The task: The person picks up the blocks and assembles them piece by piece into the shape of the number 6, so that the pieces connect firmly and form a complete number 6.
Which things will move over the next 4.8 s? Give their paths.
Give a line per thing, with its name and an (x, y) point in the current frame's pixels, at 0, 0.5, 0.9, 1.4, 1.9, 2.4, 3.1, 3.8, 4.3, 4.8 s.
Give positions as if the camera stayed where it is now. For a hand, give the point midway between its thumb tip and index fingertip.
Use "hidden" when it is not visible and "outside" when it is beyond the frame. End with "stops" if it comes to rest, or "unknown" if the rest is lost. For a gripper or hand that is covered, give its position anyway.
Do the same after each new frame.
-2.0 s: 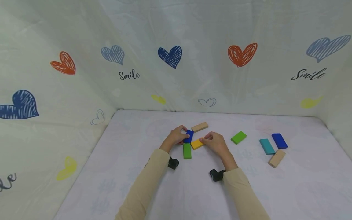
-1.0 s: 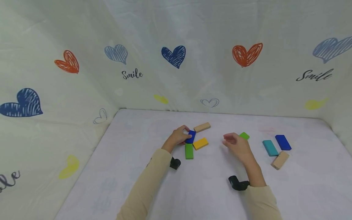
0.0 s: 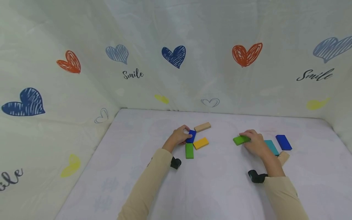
green rectangular block: (241, 139) (242, 142) (242, 142) (240, 141) (233, 143) (225, 143) (218, 143) stops
right hand: (243, 140) (243, 144) (243, 144) (241, 143) (235, 145) (226, 146) (218, 145) stops

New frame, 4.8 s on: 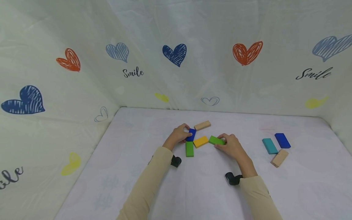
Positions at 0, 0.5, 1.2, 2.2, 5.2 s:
right hand: (217, 143) (218, 143) (231, 145) (270, 148) unknown

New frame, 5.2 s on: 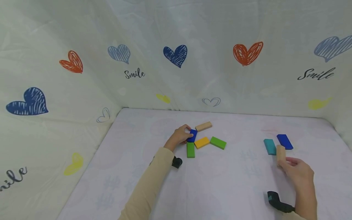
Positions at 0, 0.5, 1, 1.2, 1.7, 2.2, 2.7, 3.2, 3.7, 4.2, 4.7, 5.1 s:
plain wooden block: hidden (266, 153) (252, 152) (247, 154) (239, 156) (235, 157) (233, 158) (230, 159) stops

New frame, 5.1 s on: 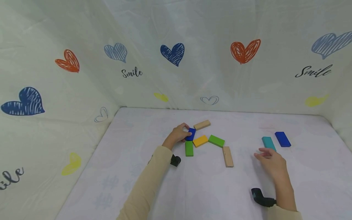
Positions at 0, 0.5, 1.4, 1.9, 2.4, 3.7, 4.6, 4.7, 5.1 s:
teal rectangular block: (268, 143) (268, 143) (268, 143) (269, 144) (269, 145) (247, 147) (212, 153) (210, 155) (203, 160)
right hand: (258, 153) (271, 154) (275, 152) (274, 152) (274, 153) (253, 155) (217, 162) (215, 163) (208, 168)

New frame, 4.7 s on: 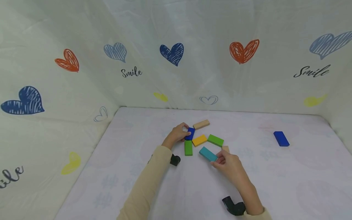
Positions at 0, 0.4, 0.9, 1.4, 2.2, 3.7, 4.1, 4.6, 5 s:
teal rectangular block: (208, 155) (202, 160) (198, 164) (196, 165) stops
right hand: (214, 163) (207, 168) (202, 172) (198, 173) (196, 172) (200, 164) (216, 152) (248, 144) (276, 147)

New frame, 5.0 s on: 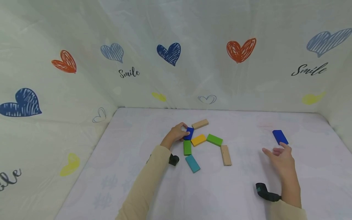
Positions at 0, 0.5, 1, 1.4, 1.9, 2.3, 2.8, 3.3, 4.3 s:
dark blue rectangular block: (280, 137) (280, 137) (280, 137) (278, 138) (268, 144) (261, 147) (256, 149) (251, 150) (242, 152)
right hand: (275, 146) (290, 144) (287, 142) (286, 144) (275, 150) (268, 154) (262, 156) (256, 158) (248, 159)

